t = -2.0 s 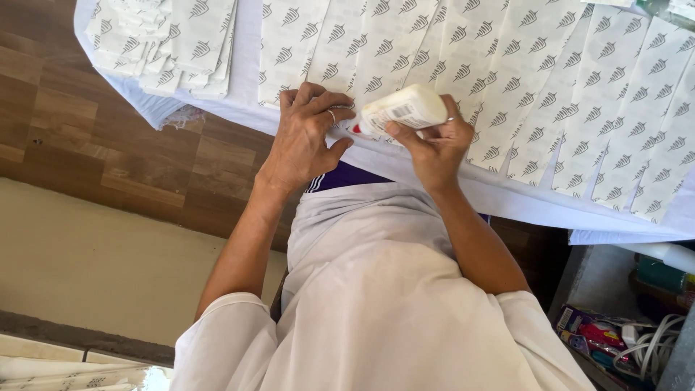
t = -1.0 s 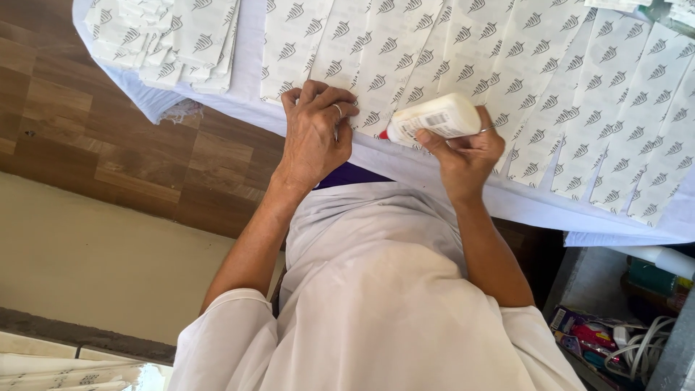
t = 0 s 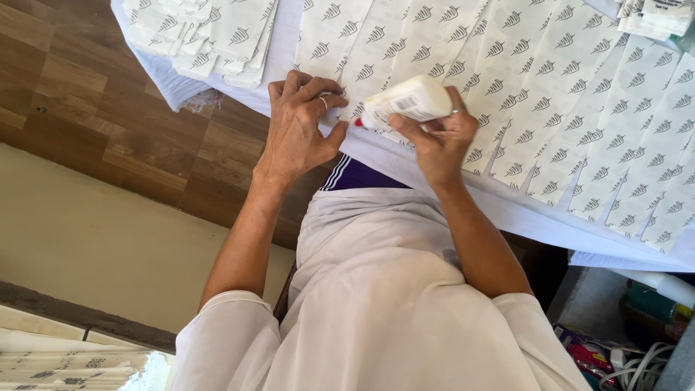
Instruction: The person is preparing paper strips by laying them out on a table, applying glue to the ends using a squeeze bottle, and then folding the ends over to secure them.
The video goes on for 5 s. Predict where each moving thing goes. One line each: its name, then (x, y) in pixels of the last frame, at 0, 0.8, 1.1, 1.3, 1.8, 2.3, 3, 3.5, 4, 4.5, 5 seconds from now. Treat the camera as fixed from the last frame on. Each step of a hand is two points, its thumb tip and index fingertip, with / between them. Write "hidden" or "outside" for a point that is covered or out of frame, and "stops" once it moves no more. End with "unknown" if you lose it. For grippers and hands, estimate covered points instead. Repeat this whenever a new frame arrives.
white glue bottle with red tip: (406, 104) (426, 108) (395, 88) (366, 78) (348, 73) (352, 76) (326, 62) outside outside outside outside
left hand: (346, 122)/(345, 106) (329, 111)/(347, 105) (300, 89)/(302, 86) (295, 98)/(302, 82) (289, 103)/(300, 82) (293, 92)/(299, 81) (272, 86)/(293, 77) (303, 78)/(327, 66) (490, 105)/(532, 101) (659, 230)/(689, 231) (654, 246)/(664, 241)
right hand: (391, 116)/(416, 101) (412, 117)/(436, 105) (379, 102)/(404, 83) (349, 92)/(371, 76) (328, 87)/(348, 59) (333, 88)/(355, 65) (310, 80)/(333, 54) outside (597, 5)/outside (694, 255)/outside (693, 258)/outside

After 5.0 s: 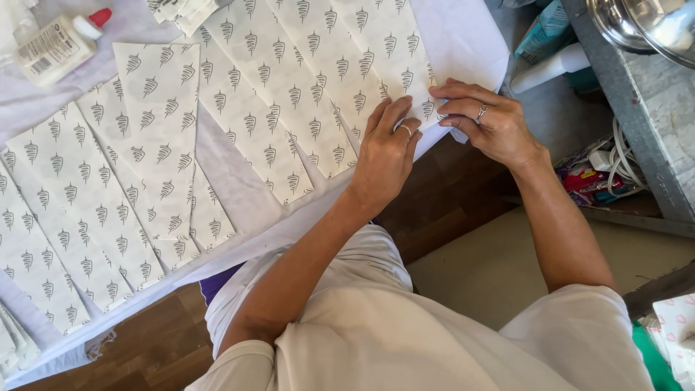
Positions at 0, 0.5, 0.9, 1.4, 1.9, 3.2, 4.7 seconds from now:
left hand: (414, 131)/(413, 121) (399, 125)/(403, 136) (398, 128)/(402, 118) (404, 128)/(400, 116) (388, 136)/(405, 116) (360, 150)/(357, 152) (330, 180)/(324, 170)
right hand: (435, 119)/(434, 110) (427, 110)/(432, 112) (415, 110)/(433, 100) (420, 109)/(430, 100) (442, 97)/(423, 100) (374, 142)/(381, 142) (358, 156)/(344, 148)

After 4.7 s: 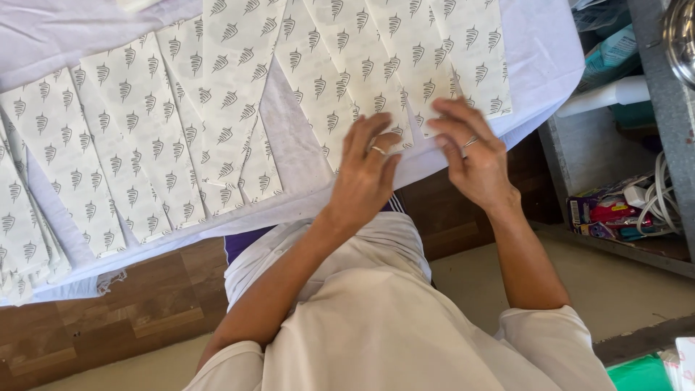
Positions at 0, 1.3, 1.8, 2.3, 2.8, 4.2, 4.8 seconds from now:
white leaf-patterned paper strip: (233, 78) (233, 78) (233, 78) (233, 78) (233, 78) (235, 86) (253, 82)
left hand: (399, 152)/(399, 140) (379, 152)/(377, 145) (381, 150)/(379, 142) (339, 178)/(337, 162) (336, 170)/(335, 175) (264, 149)/(238, 128) (289, 148)/(270, 123)
right hand: (437, 132)/(428, 120) (402, 141)/(406, 134) (405, 138)/(404, 132) (358, 168)/(352, 158) (356, 162)/(361, 165) (354, 157)/(344, 151) (355, 159)/(344, 151)

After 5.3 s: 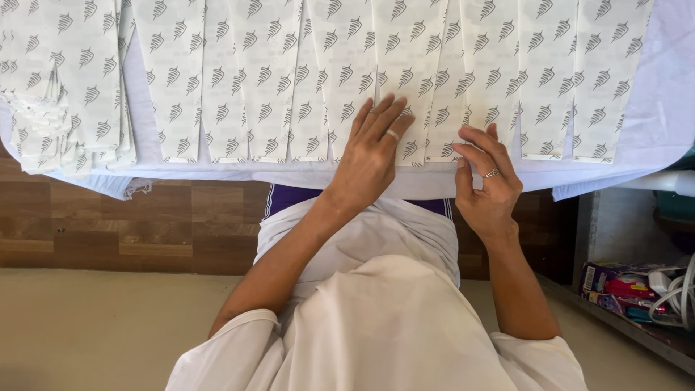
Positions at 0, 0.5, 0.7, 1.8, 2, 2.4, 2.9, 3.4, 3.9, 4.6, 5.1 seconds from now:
left hand: (395, 134)/(412, 116) (386, 166)/(390, 152) (384, 166)/(386, 162) (380, 159)/(384, 152) (399, 154)/(386, 147) (378, 158)/(387, 154) (333, 169)/(336, 157) (334, 160)/(334, 163) (335, 158)/(334, 151) (329, 155)/(333, 152) (289, 166)/(286, 154)
right hand: (463, 155)/(454, 144) (408, 166)/(410, 155) (411, 167)/(411, 160) (414, 153)/(413, 149) (412, 154)/(412, 150) (413, 151)/(412, 150) (359, 166)/(356, 156) (360, 156)/(365, 160) (353, 153)/(359, 150) (352, 152)/(357, 148) (307, 164)/(304, 152)

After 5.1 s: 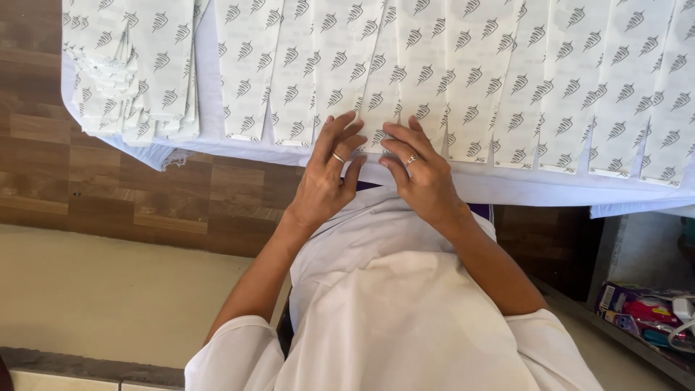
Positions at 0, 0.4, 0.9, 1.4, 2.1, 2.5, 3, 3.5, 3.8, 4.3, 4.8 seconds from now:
left hand: (363, 154)/(366, 142) (359, 155)/(360, 155) (363, 145)/(358, 147) (370, 144)/(363, 132) (319, 154)/(318, 143) (317, 150)/(317, 150) (319, 141)/(312, 148) (310, 143)/(315, 135) (314, 139)/(312, 130) (274, 147)/(269, 132) (269, 143)/(268, 145)
right hand: (381, 154)/(381, 141) (384, 156)/(389, 153) (382, 144)/(392, 150) (385, 147)/(387, 143) (336, 153)/(337, 146) (342, 152)/(345, 151) (339, 139)/(348, 144) (343, 140)/(341, 134) (342, 141)/(340, 135) (293, 149)/(288, 138) (291, 145)/(300, 145)

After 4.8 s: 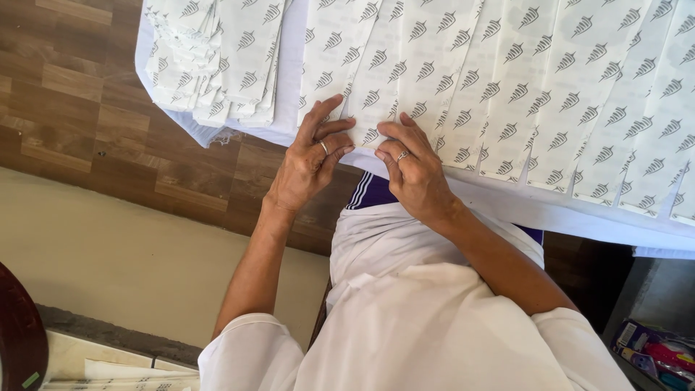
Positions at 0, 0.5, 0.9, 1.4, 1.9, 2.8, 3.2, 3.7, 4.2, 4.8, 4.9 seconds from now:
left hand: (352, 145)/(350, 146) (351, 136)/(346, 129) (375, 139)/(353, 123) (307, 131)/(292, 119) (304, 133)/(304, 130) (302, 121)/(298, 121) (319, 123)/(298, 108) (296, 118)/(302, 111) (399, 178)/(400, 177) (510, 199)/(518, 194) (506, 191)/(519, 185)
right hand: (375, 149)/(382, 150) (368, 140)/(382, 137) (378, 142)/(383, 137) (359, 142)/(356, 137) (324, 136)/(330, 132) (321, 127)/(327, 119) (332, 128)/(331, 120) (340, 128)/(335, 120) (482, 228)/(479, 216) (519, 195)/(524, 189) (532, 190)/(528, 182)

